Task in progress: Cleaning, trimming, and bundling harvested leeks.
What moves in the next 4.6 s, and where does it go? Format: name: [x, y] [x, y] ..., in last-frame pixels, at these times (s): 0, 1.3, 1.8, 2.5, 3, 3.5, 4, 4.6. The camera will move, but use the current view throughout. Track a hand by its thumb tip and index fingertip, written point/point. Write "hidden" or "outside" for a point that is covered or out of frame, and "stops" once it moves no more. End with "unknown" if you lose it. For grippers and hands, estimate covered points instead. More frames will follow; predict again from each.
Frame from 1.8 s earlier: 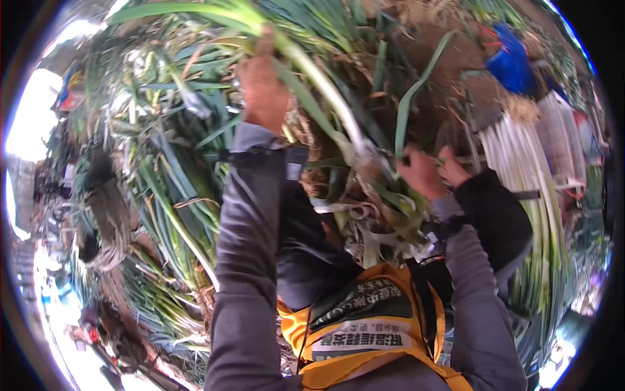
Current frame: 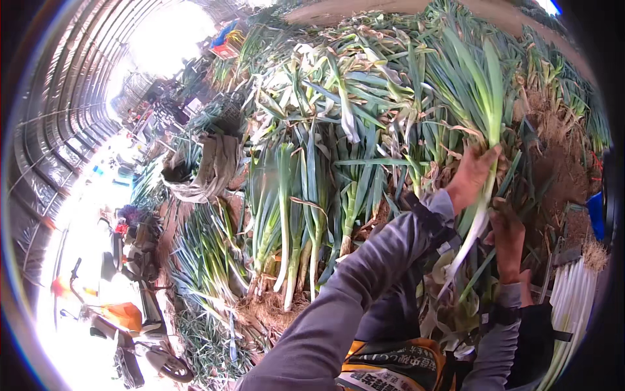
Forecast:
leek with long white stalk: [487, 181] [497, 186] [495, 182] [470, 178] [502, 179] [503, 182] [492, 183] [494, 184]
left hand: [501, 146]/[500, 150] [510, 145]/[511, 149] [500, 135]/[506, 144] [460, 104]/[481, 112] [505, 153]/[507, 153] [506, 139]/[514, 151] [492, 134]/[508, 149] [488, 130]/[508, 144]
right hand: [496, 214]/[495, 205] [498, 215]/[495, 215] [500, 214]/[494, 215] [469, 271]/[471, 269] [495, 216]/[504, 203] [507, 210]/[504, 210] [522, 216]/[520, 212] [494, 220]/[490, 216]

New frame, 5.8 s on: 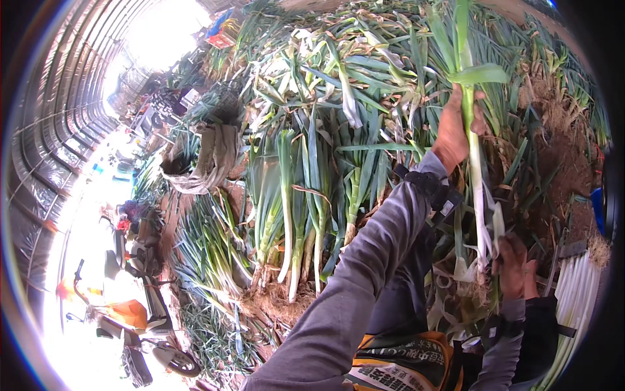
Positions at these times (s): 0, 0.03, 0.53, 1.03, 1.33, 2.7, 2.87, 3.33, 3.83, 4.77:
leek with long white stalk: [473, 142] [468, 142] [463, 144] [463, 138] [452, 140] [445, 163] [451, 173] [434, 150] [438, 145] [474, 156]
left hand: [451, 82]/[481, 97] [446, 82]/[475, 96] [442, 84]/[469, 97] [445, 83]/[463, 91] [433, 92]/[441, 99] [422, 111]/[413, 102] [428, 126]/[427, 121] [401, 96]/[410, 102] [410, 87]/[414, 91] [435, 84]/[442, 87]
right hand: [506, 241]/[503, 238] [499, 249]/[496, 246] [494, 237]/[493, 231] [475, 244]/[478, 241] [474, 244]/[474, 229] [480, 258]/[474, 243] [491, 300]/[488, 265] [534, 306]/[530, 303] [489, 276]/[497, 267] [497, 249]/[507, 238]

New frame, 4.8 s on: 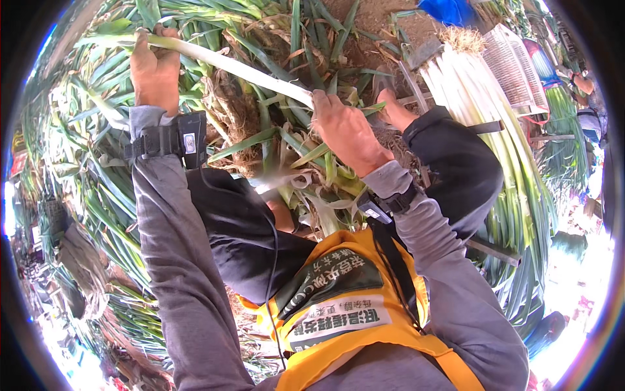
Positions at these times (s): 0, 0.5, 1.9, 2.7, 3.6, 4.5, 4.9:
leek with long white stalk: [213, 59] [205, 70] [199, 77] [223, 48] [352, 22] [370, 55] [421, 32]
left hand: [137, 35]/[148, 31] [129, 42]/[144, 35] [145, 36]/[142, 35] [134, 45]/[146, 41] [267, 7]/[280, 2] [306, 51]/[295, 56] [296, 22]/[287, 31]
right hand: [320, 116]/[322, 98] [309, 126]/[314, 123] [269, 127]/[271, 118] [293, 148]/[286, 123] [377, 28]/[362, 14] [347, 60]/[344, 58] [411, 38]/[409, 31]

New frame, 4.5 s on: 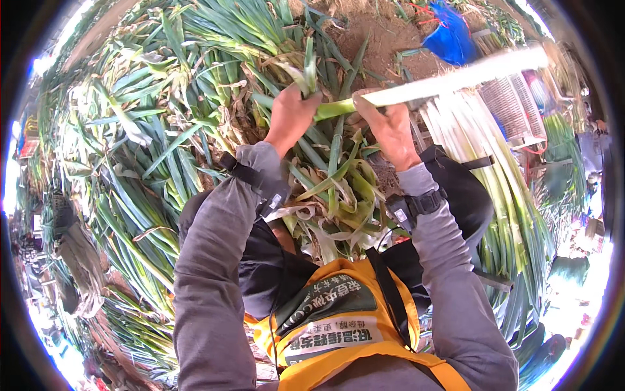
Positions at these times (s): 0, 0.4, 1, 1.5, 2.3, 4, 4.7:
leek with long white stalk: [376, 100] [419, 79] [554, 136] [515, 168] hidden hidden hidden
left hand: [320, 93]/[311, 97] [313, 67]/[305, 74] [362, 152]/[360, 139] [367, 159]/[367, 150] [401, 109]/[401, 102] [163, 87]/[180, 74] [178, 80]/[193, 71]
right hand: [355, 104]/[353, 102] [411, 86]/[410, 79] [563, 160]/[564, 157] [517, 179]/[517, 183] [521, 167]/[521, 158] [287, 146]/[298, 135] [272, 127]/[276, 124]

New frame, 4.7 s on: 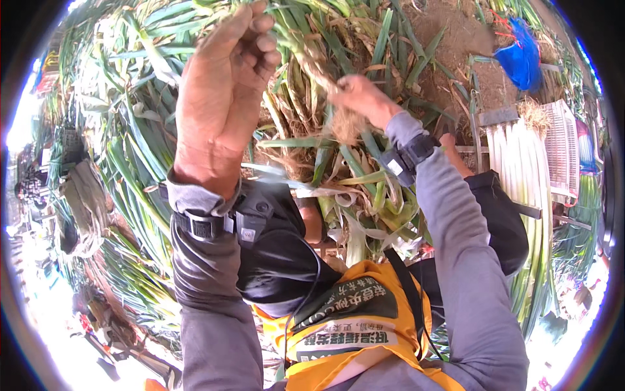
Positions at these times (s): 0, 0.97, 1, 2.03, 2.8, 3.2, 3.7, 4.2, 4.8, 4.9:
thick leek with roots: [311, 66] [377, 71] [394, 58] [343, 88] [288, 64] [297, 62] [343, 78] [359, 91] [319, 80] [325, 80]
left hand: [242, 14]/[266, 8] [238, 18]/[245, 23] [244, 21]/[251, 28] outside outside outside outside outside outside outside
right hand: [335, 98]/[339, 95] [463, 181]/[447, 164] [494, 180]/[470, 166] [372, 193]/[384, 166] [373, 197]/[373, 189] [390, 160]/[390, 150] [357, 42]/[346, 24] [376, 48]/[382, 49] [391, 189]/[398, 178] [395, 197]/[402, 184]

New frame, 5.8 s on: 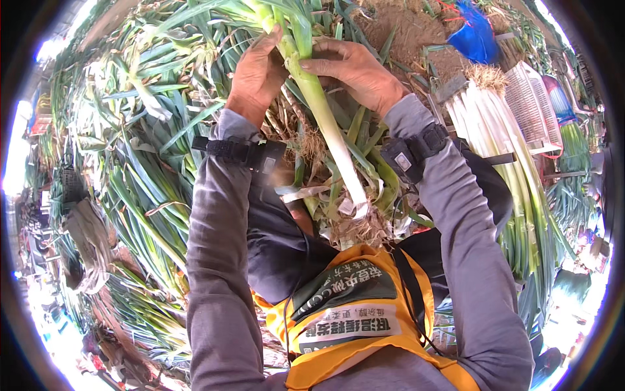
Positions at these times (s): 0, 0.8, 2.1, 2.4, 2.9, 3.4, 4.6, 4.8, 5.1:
thick leek with roots: [309, 86] [280, 74] [240, 104] [248, 106] [248, 95] [245, 93] [249, 95] [244, 92] [220, 114]
left hand: [277, 28]/[287, 25] [252, 27]/[246, 24] [202, 74]/[192, 79] [212, 76]/[204, 80] [201, 78]/[190, 80] [180, 73]/[186, 71] [183, 68]/[175, 70] [202, 67]/[194, 65] [194, 77]/[192, 76]
right hand: [306, 65]/[305, 59] [341, 86]/[333, 80] [338, 175]/[334, 167] [368, 203]/[355, 179] [428, 210]/[427, 195] [359, 164]/[364, 152] [349, 171]/[360, 134] [334, 168]/[339, 152] [346, 211]/[339, 207]

